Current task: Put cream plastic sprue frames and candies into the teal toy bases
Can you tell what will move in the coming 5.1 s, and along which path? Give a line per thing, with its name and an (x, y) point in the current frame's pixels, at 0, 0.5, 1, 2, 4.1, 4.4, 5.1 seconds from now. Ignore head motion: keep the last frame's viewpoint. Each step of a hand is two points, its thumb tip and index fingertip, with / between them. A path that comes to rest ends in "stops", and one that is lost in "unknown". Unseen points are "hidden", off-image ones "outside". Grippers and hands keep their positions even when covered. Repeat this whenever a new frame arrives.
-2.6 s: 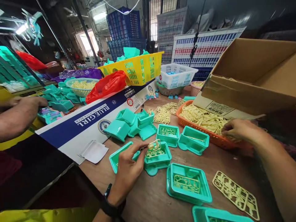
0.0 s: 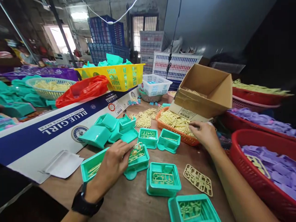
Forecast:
left hand: (131, 148)/(138, 146) (138, 153)/(138, 153) (160, 176)/(163, 171) (169, 183)/(164, 175) (137, 143)/(144, 142) (137, 136)/(143, 133) (143, 133)/(143, 138)

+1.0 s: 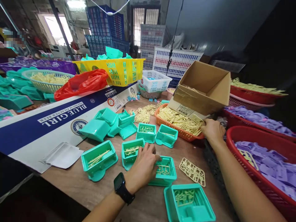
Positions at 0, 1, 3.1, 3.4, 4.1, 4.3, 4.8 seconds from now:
left hand: (157, 167)/(160, 163) (165, 173)/(161, 166) (136, 137)/(142, 136) (136, 130)/(142, 128) (142, 128)/(142, 133) stops
right hand: (204, 124)/(201, 123) (193, 131)/(191, 126) (193, 125)/(192, 126) unknown

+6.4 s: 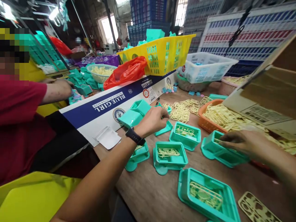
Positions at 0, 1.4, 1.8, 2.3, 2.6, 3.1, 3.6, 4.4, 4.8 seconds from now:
bunch of cream sprue frames: hidden hidden hidden (183, 109) (182, 108) (118, 119) (93, 144) (110, 143) (134, 143)
cream sprue frame: hidden hidden hidden hidden hidden (142, 140) (118, 152) hidden hidden
left hand: (166, 121)/(170, 123) (165, 146)/(165, 147) (167, 142)/(166, 142) (164, 128)/(163, 129) (175, 114)/(170, 111) (116, 124)/(118, 119) (91, 147)/(98, 140) (108, 148)/(117, 138) (136, 147)/(137, 138)
right hand: (217, 141)/(218, 143) (204, 128)/(203, 131) (176, 118)/(180, 109) (179, 109)/(191, 109) (180, 103)/(186, 106) (143, 128)/(150, 132) (131, 142)/(127, 141) (140, 142)/(138, 145) (151, 136)/(157, 138)

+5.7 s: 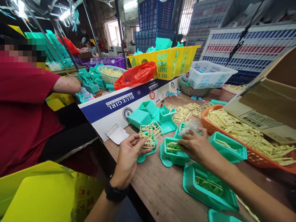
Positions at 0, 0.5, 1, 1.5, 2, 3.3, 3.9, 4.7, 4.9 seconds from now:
bunch of cream sprue frames: (150, 134) (158, 140) (167, 144) (164, 141) (166, 140) (190, 116) (186, 119) hidden hidden
cream sprue frame: hidden hidden hidden hidden hidden hidden hidden (193, 103) (211, 104)
left hand: (151, 137)/(146, 136) (158, 140)/(155, 139) (170, 144)/(166, 142) (169, 140)/(163, 138) (172, 140)/(165, 137) (184, 116)/(187, 119) (184, 119)/(183, 115) (190, 109)/(190, 107) (211, 113)/(208, 110)
right hand: (179, 142)/(179, 148) (178, 143)/(178, 149) (177, 136)/(171, 135) (202, 126)/(198, 127) (199, 132)/(194, 133) (230, 143)/(227, 146) (225, 138)/(224, 142) (240, 136)/(234, 135) (233, 133)/(226, 127)

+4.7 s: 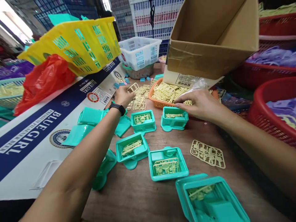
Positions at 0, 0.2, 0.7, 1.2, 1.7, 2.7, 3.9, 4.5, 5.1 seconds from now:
red basket of purple pieces: (277, 110) (277, 110) (277, 110) (277, 110) (277, 110) (277, 110) (277, 110) outside hidden
cream sprue frame: (166, 166) (166, 166) (166, 166) (166, 166) (166, 166) (172, 170) hidden hidden hidden
cream sprue frame: (134, 89) (140, 85) (153, 121) (224, 221) outside (190, 149) (171, 169) (169, 170) (168, 171)
cream sprue frame: hidden hidden (185, 119) (220, 176) (202, 191) (203, 194) stops
left hand: (135, 95)/(133, 94) (145, 94)/(141, 92) (157, 123)/(163, 131) (202, 214)/outside outside (164, 177)/(168, 173) (163, 175)/(168, 165) (244, 200)/(244, 184) outside
right hand: (175, 104)/(172, 105) (166, 106)/(163, 102) (197, 123)/(194, 123) (244, 190)/(228, 176) (222, 208)/(205, 201) (203, 156)/(198, 135) (176, 170)/(169, 167) outside unknown

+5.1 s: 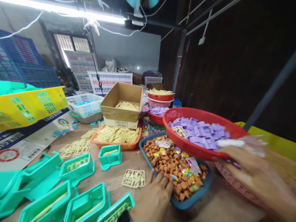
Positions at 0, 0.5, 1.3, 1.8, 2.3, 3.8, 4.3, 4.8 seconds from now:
red basket of purple pieces: (203, 134) (213, 140) (227, 151) (227, 151) hidden hidden hidden hidden
bunch of colorful candy packets: hidden (159, 154) (148, 153) (132, 168) (107, 191) outside hidden hidden
colorful candy packet: hidden hidden (173, 153) (162, 149) (160, 149) (78, 169) outside outside
left hand: (168, 192)/(171, 187) (157, 175)/(161, 180) (151, 150)/(151, 153) (138, 164)/(136, 164) (111, 186)/(113, 196) outside unknown

